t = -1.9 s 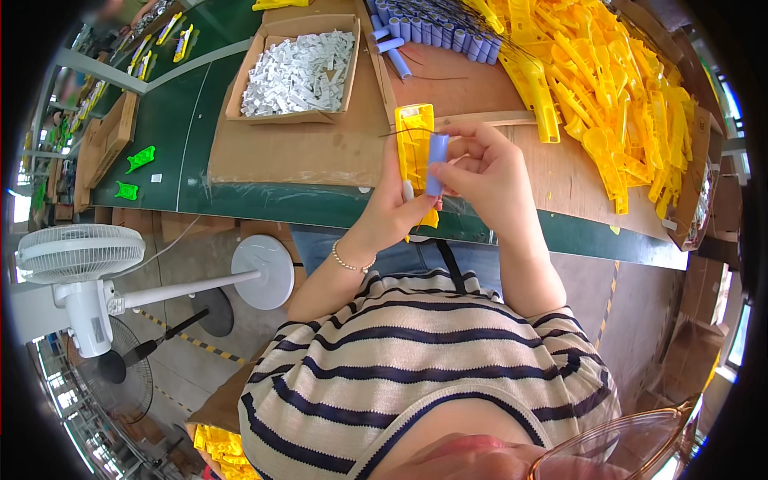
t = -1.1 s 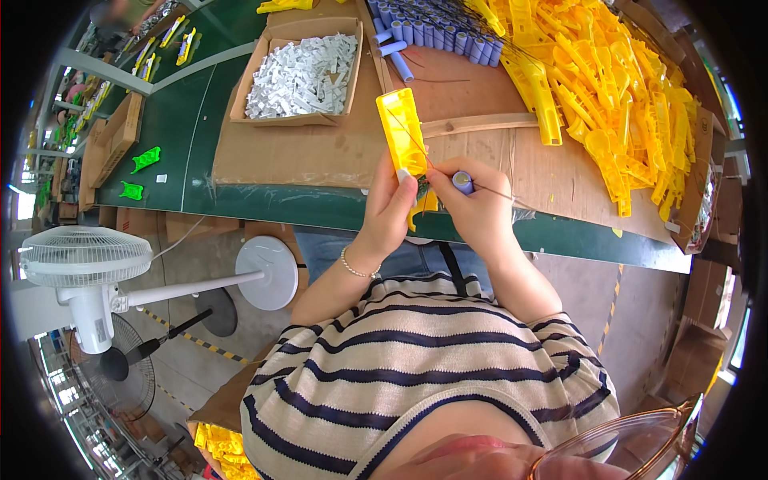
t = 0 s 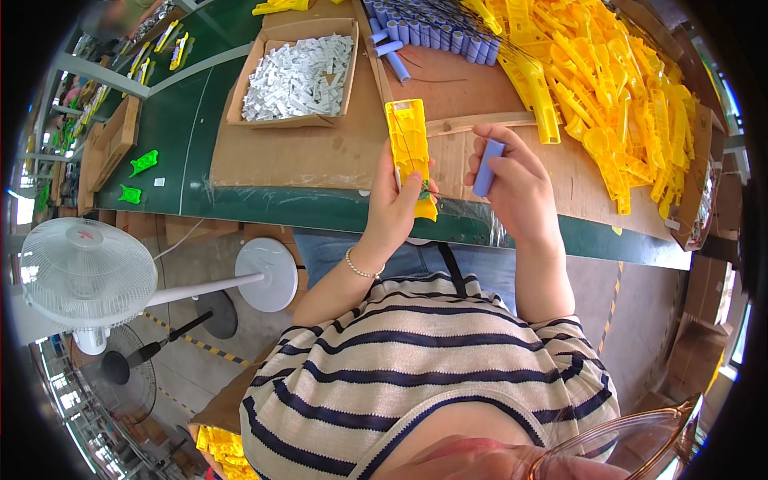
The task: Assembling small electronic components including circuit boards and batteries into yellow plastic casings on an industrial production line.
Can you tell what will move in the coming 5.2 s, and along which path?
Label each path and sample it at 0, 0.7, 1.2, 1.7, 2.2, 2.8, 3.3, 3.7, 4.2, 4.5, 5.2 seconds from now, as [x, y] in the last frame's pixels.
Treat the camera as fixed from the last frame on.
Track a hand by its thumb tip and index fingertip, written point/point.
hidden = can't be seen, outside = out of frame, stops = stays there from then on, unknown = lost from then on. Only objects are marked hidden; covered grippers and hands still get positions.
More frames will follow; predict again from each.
yellow plastic casing with circuit board: [410, 156] [424, 166] [424, 167] [434, 174] [401, 176] [312, 182] [296, 182] [302, 173] [332, 117] [361, 112] [415, 143]
blue cylindrical battery: [488, 168] [436, 167] [432, 165] [436, 172] [403, 165] [305, 171] [291, 172] [297, 164] [325, 99] [368, 112] [423, 149]
small white plastic strip: hidden hidden hidden hidden hidden hidden [322, 85] [332, 47] [367, 97] [400, 117] [442, 119]
left hand: [419, 173]/[407, 134] [438, 189]/[430, 153] [436, 190]/[431, 153] [441, 199]/[429, 149] [397, 171]/[404, 154] [298, 175]/[308, 162] [283, 178]/[292, 164] [287, 168]/[298, 153] [340, 108]/[337, 89] [386, 125]/[367, 97] [432, 172]/[416, 138]
right hand: [492, 155]/[482, 126] [442, 158]/[444, 138] [438, 157]/[439, 133] [436, 158]/[427, 129] [393, 147]/[389, 131] [338, 64]/[337, 54] [321, 85]/[324, 77] [333, 47]/[327, 52] [371, 101]/[372, 110] [405, 111]/[397, 117] [454, 130]/[452, 119]

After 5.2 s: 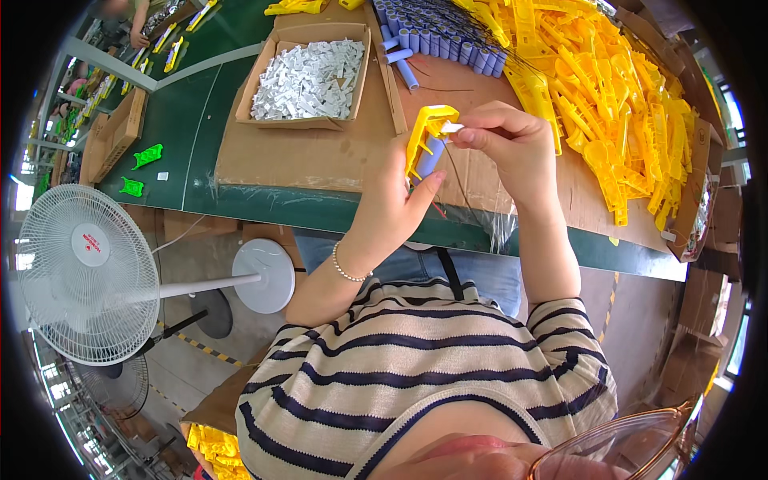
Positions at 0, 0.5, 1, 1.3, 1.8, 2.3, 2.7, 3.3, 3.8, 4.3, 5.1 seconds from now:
yellow plastic casing with circuit board: [422, 150] [431, 170] [401, 106] [367, 79] [223, 38] [212, 34] stops
blue cylindrical battery: [430, 156] [439, 168] [417, 125] [371, 98] [222, 41] [210, 36] stops
small white plastic strip: [451, 127] [445, 135] [430, 166] [378, 139] hidden hidden hidden hidden hidden hidden hidden
yellow plastic casing with circuit board: hidden hidden hidden hidden hidden outside outside [444, 0] [349, 66] [355, 90] [431, 140]
white wired module: hidden hidden hidden hidden hidden hidden hidden [416, 190] [529, 231] [518, 227] [535, 183]
left hand: [438, 179]/[424, 144] [444, 193]/[438, 157] [337, 122]/[408, 106] [376, 106]/[369, 80] [222, 41]/[214, 43] [215, 42]/[203, 38] outside [426, 20]/outside [361, 100]/[365, 33] [388, 122]/[352, 59] [432, 161]/[435, 114]
right hand: [463, 139]/[461, 127] [461, 124]/[464, 103] [434, 158]/[429, 125] [391, 153]/[403, 104] [537, 76]/[539, 64] outside unknown

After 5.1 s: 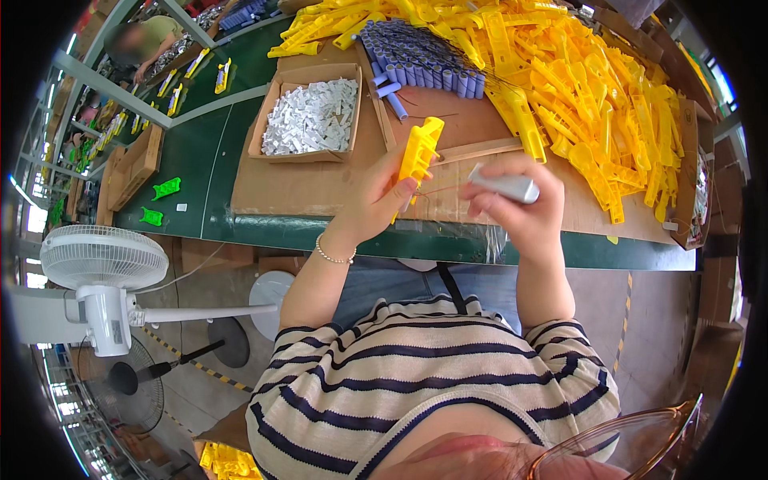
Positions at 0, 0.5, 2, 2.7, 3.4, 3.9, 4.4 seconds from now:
yellow plastic casing with circuit board: [416, 162] [426, 177] [433, 180] [411, 171] [393, 184] [390, 183] [418, 182]
white wired module: [505, 185] [455, 174] hidden hidden hidden hidden hidden
blue cylindrical battery: hidden hidden hidden hidden [475, 88] [473, 87] [440, 191]
left hand: [417, 180]/[419, 139] [419, 187]/[432, 161] [426, 197]/[444, 189] [412, 190]/[420, 165] [395, 194]/[398, 167] [396, 199]/[398, 167] [423, 203]/[422, 172]
right hand: [477, 196]/[479, 185] [457, 175]/[460, 159] [452, 188]/[460, 171] [431, 213]/[437, 212] [471, 92]/[478, 92] [471, 91]/[484, 81] [441, 189]/[447, 168]

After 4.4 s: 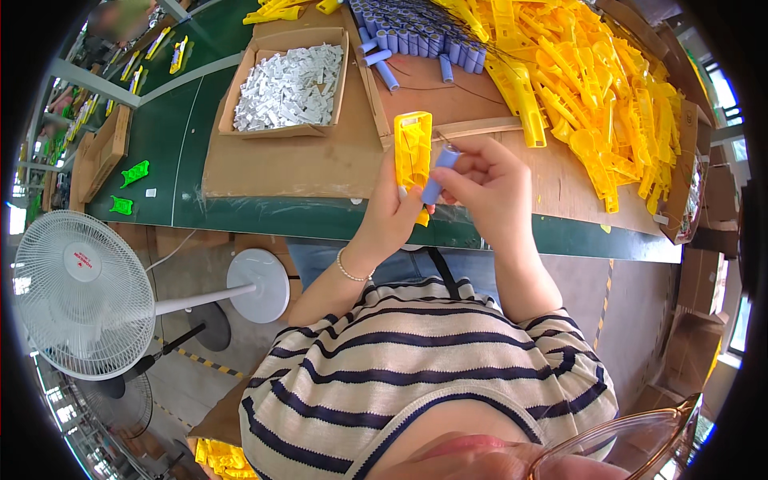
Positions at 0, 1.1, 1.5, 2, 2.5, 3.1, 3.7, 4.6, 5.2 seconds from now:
yellow plastic casing with circuit board: [413, 162] [423, 172] [418, 186] [315, 203] [277, 202] [283, 196] [362, 168] [395, 190] [368, 109]
blue cylindrical battery: [440, 175] [429, 171] [420, 177] [319, 191] [286, 192] [291, 184] [378, 175] [404, 181] [385, 137]
small white plastic strip: hidden hidden hidden hidden hidden [334, 106] [417, 134] [398, 143] hidden
left hand: [418, 186]/[417, 150] [432, 198]/[426, 158] [406, 180]/[432, 165] [328, 199]/[335, 184] [301, 199]/[306, 187] [312, 191]/[314, 179] [396, 194]/[373, 175] [413, 198]/[405, 180] [343, 151]/[382, 128]
right hand: [442, 174]/[449, 149] [418, 163]/[439, 141] [406, 163]/[380, 154] [347, 75]/[349, 66] [345, 97]/[348, 91] [348, 102]/[340, 95] [437, 126]/[425, 127] [411, 136]/[422, 117] [403, 175]/[395, 136]

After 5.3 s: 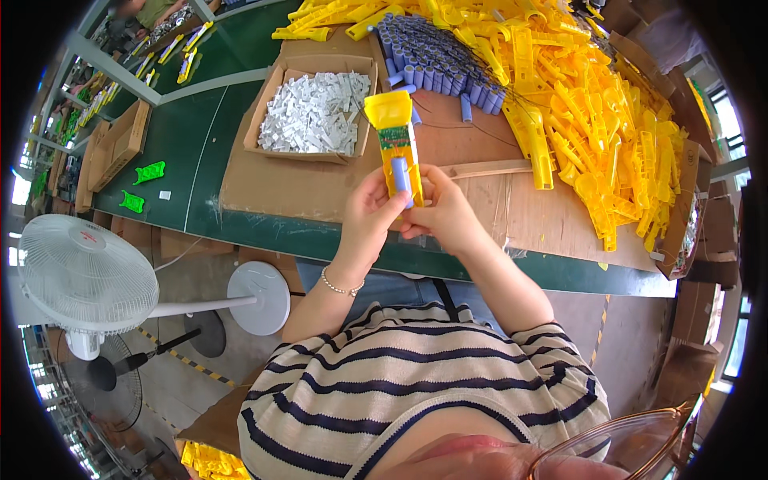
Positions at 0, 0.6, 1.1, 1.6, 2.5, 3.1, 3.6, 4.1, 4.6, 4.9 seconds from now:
yellow plastic casing with circuit board: [396, 149] [224, 54] stops
blue cylindrical battery: [401, 180] [224, 58] [217, 55] stops
yellow plastic casing with circuit board: hidden hidden hidden [440, 60] [365, 112] [343, 153] [353, 155] [365, 147] [373, 161] [360, 155]
white wired module: hidden hidden hidden [466, 216] [522, 229] [515, 213] [534, 236] [537, 252] [540, 256] [510, 260]
left hand: [399, 192]/[398, 162] [231, 61]/[231, 64] [216, 41]/[203, 44] [420, 97]/[418, 40] [377, 168]/[398, 75] [344, 193]/[336, 107] [366, 200]/[350, 112] [342, 183]/[373, 108] [391, 199]/[376, 124] [371, 179]/[358, 126]
right hand: [405, 212]/[406, 171] [545, 44]/[546, 27] [557, 11]/[556, 5] [514, 72]/[497, 71] [530, 218]/[511, 180] [529, 209]/[518, 191] [522, 239]/[531, 230] [528, 270]/[534, 265] [529, 274]/[536, 269] [509, 273]/[510, 270]

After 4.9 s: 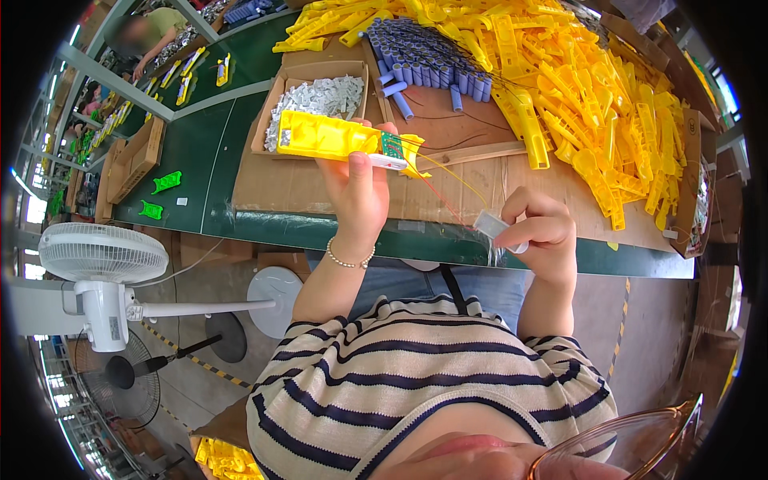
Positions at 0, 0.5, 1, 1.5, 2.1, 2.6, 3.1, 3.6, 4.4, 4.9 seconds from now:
yellow plastic casing with circuit board: [344, 140] [443, 170] [448, 177] [456, 196] [434, 171] [432, 173] [420, 162] [425, 165] [424, 158] [423, 155]
white wired module: [500, 232] [477, 184] [473, 168] hidden hidden hidden hidden hidden hidden hidden
left hand: [353, 159]/[343, 116] [432, 190]/[446, 164] [441, 195]/[452, 182] [438, 209]/[458, 212] [421, 186]/[443, 176] [422, 187]/[439, 169] [412, 178]/[428, 155] [422, 183]/[427, 157] [420, 185]/[423, 150] [425, 186]/[424, 149]
right hand: [501, 247]/[500, 241] [481, 182]/[491, 156] [484, 177]/[491, 166] [474, 165]/[467, 150] [455, 184]/[465, 175] [451, 195]/[457, 195] [437, 209]/[445, 211] [439, 207]/[446, 212] [439, 199]/[439, 193] [448, 184]/[442, 182]

